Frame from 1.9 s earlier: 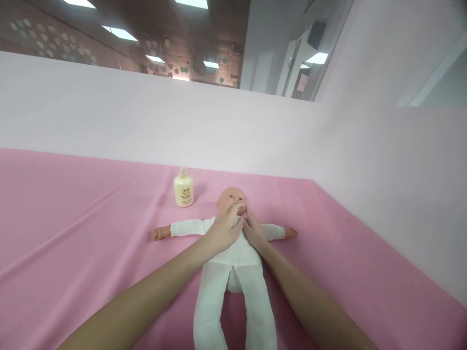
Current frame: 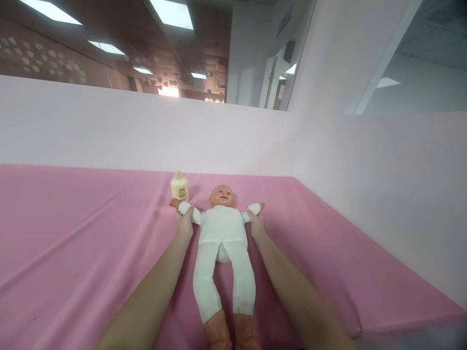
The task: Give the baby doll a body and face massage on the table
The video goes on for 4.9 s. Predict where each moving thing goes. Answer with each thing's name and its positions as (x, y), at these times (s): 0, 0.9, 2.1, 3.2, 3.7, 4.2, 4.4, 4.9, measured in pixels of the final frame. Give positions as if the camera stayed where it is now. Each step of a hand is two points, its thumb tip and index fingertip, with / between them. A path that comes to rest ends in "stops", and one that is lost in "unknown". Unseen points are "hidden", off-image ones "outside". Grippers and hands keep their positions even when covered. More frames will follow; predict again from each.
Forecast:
left hand: (192, 205)/(185, 201) (206, 214)/(203, 209) (209, 219)/(208, 210) stops
right hand: (250, 209)/(255, 204) (249, 215)/(249, 210) (244, 220)/(242, 214) stops

